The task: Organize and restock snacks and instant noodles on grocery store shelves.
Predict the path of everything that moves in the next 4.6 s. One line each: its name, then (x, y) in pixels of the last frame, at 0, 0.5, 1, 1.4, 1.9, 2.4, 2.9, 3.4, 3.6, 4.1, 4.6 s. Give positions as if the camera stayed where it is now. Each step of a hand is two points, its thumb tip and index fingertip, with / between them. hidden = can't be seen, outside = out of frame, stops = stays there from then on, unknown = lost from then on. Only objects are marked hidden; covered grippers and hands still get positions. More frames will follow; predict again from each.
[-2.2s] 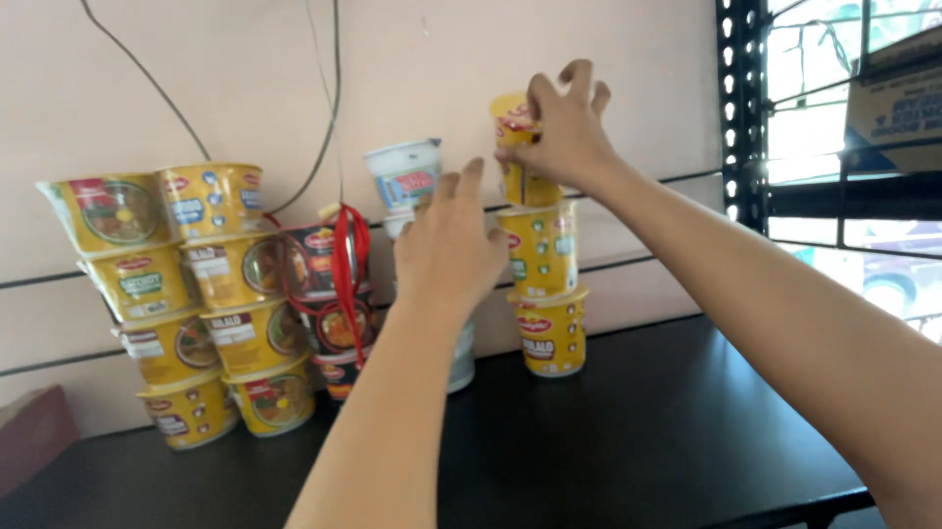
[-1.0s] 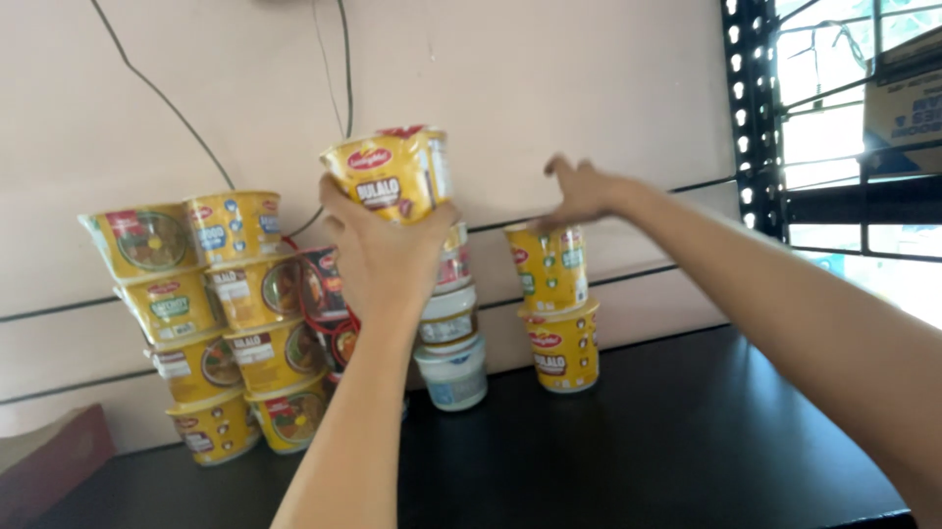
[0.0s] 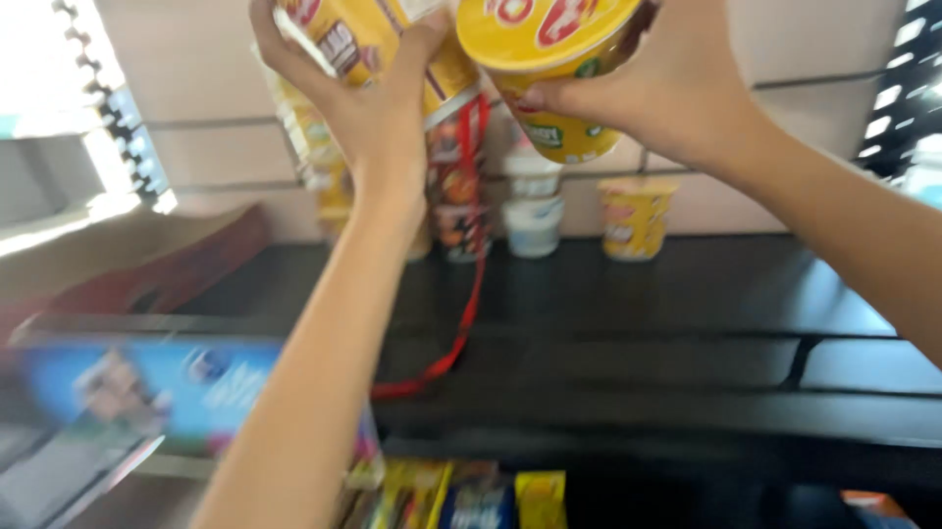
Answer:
yellow Bulalo noodle cup: (386, 51) (109, 400) outside outside outside outside outside outside outside outside hidden
yellow Batchoy noodle cup: (556, 73) (275, 405) outside outside outside outside outside outside outside outside outside
left hand: (425, 29)/(260, 5) outside outside outside outside outside outside outside outside outside outside
right hand: (534, 107)/(552, 24) (315, 381)/(312, 289) outside outside outside outside outside outside outside outside outside

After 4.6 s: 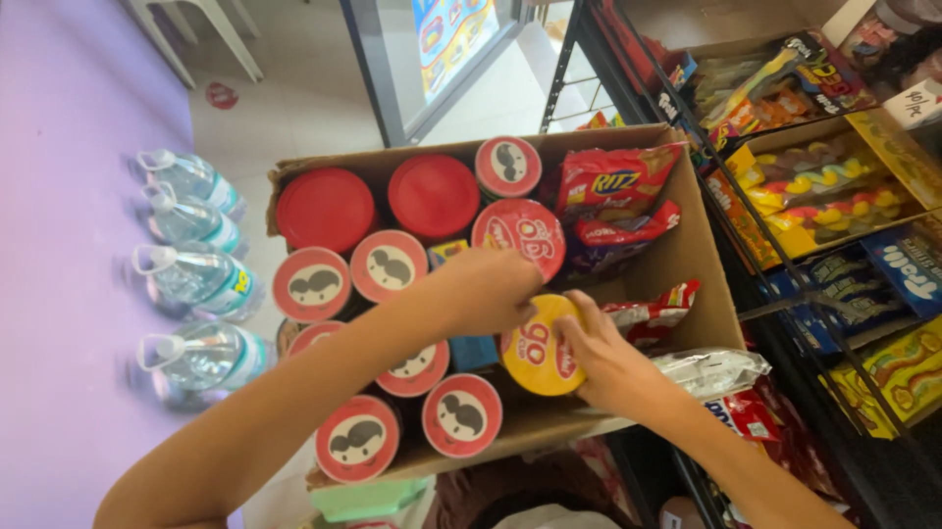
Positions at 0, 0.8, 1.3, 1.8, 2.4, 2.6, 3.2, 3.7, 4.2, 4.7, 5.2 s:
red Ritz and purple Freddo snack bags: (617, 206) (617, 206) (636, 197) (664, 218) (893, 215) outside outside outside outside outside outside
white-green seaweed pack and red snack bag: (680, 350) (680, 350) (677, 329) (694, 328) outside outside outside outside outside outside outside
left hand: (520, 313)/(511, 299) (599, 309)/(627, 256) (641, 253)/(642, 239) (631, 210)/(633, 200) (844, 179)/(820, 171) outside outside outside outside outside outside
right hand: (578, 383)/(555, 324) (722, 421)/(652, 330) (691, 342)/(677, 295) (708, 339)/(706, 315) outside outside outside outside outside outside outside

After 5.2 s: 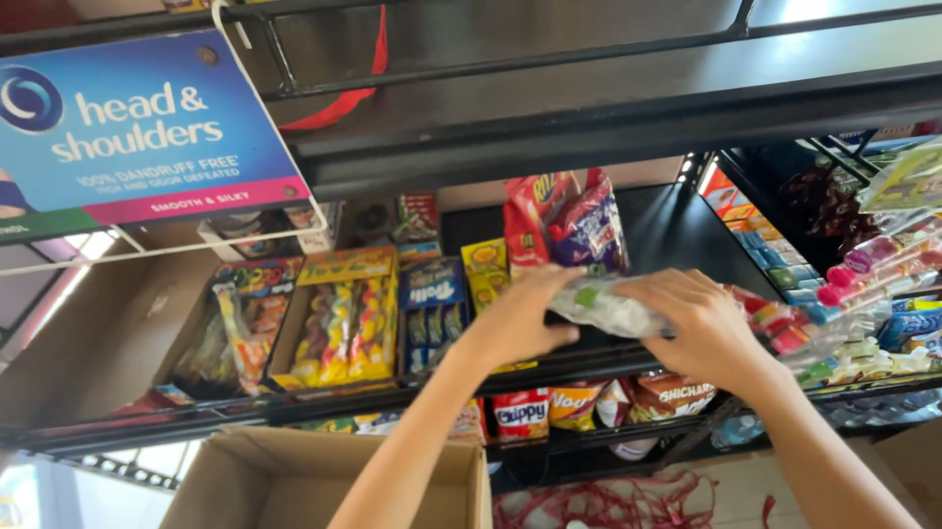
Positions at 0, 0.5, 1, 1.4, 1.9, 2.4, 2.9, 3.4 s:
white-green seaweed pack and red snack bag: (648, 312) (621, 320) (658, 337) stops
left hand: (572, 322)/(579, 277) (573, 313)/(590, 271) (609, 327)/(622, 275) (643, 76)/(632, 58) outside outside outside outside
right hand: (649, 326)/(625, 285) (653, 343)/(662, 296) (669, 306)/(667, 271) (699, 95)/(707, 64) outside outside outside outside

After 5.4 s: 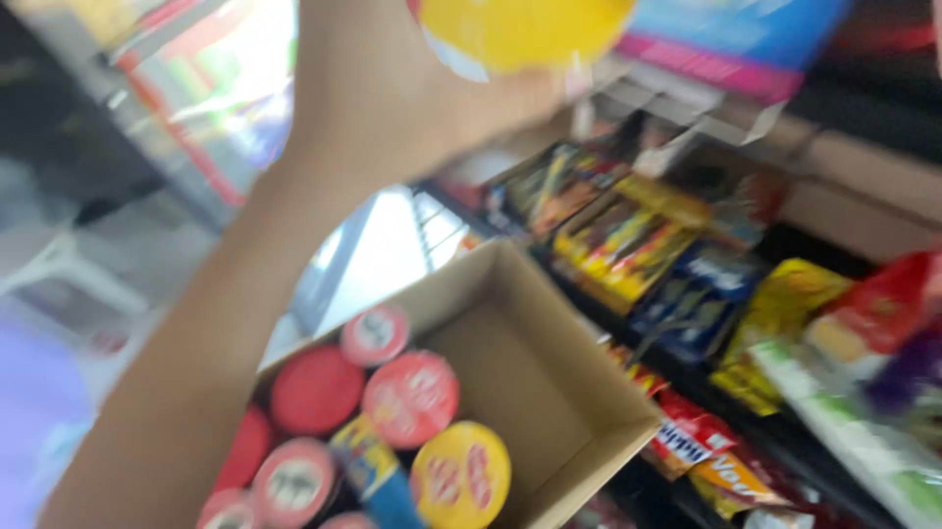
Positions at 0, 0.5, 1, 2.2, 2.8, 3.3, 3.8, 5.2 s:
yellow Bulalo noodle cup: (523, 32) (466, 328) (483, 332) hidden (431, 367) stops
white and blue Nissin noodle cup: hidden (561, 310) (568, 365) (464, 326) (465, 332) (421, 344) stops
left hand: (558, 78)/(510, 19) (493, 371)/(477, 290) (478, 347)/(482, 306) (447, 313)/(460, 286) (475, 311)/(476, 294) (755, 32)/(688, 73) outside outside

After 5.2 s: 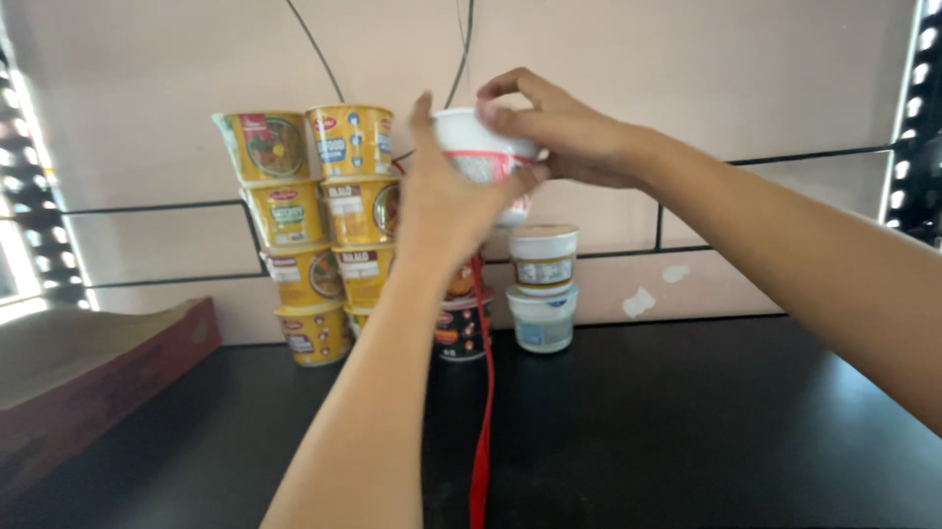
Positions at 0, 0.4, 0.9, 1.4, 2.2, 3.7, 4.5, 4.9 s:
white and pink noodle cup: (489, 162) (417, 137) (412, 145) (122, 183) hidden outside outside outside
white and brown noodle cup: (543, 257) (531, 245) (533, 167) (423, 370) hidden outside outside hidden
left hand: (540, 184)/(418, 93) (470, 140)/(335, 96) (458, 145)/(325, 101) (184, 177)/outside unknown
right hand: (491, 110)/(492, 97) (522, 260)/(528, 218) (519, 208)/(540, 124) unknown

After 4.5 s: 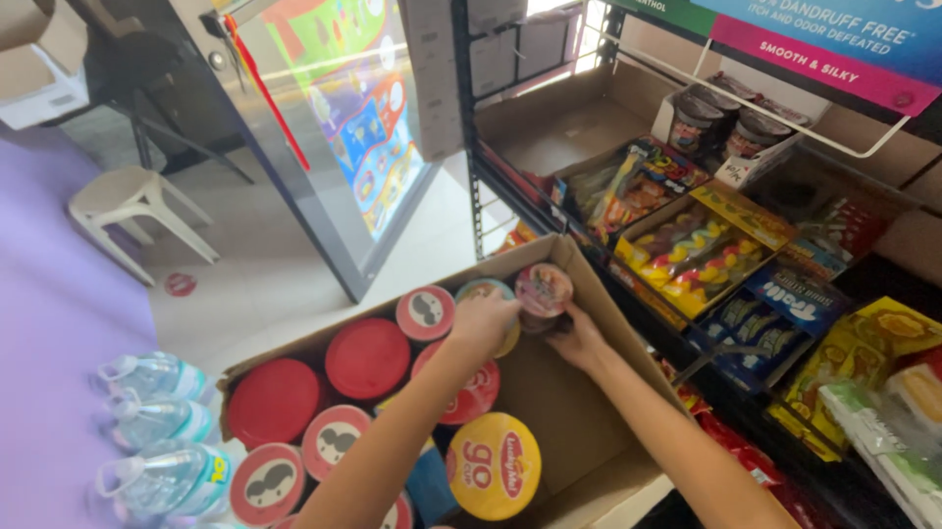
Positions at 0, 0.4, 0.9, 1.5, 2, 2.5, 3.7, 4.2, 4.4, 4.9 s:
white and pink noodle cup: (543, 292) (551, 295) (580, 328) hidden hidden hidden hidden hidden hidden hidden
left hand: (502, 326)/(510, 316) (531, 294)/(528, 288) (692, 220)/(642, 245) outside outside outside unknown
right hand: (567, 298)/(548, 304) (573, 319)/(566, 314) (722, 257)/(726, 240) unknown

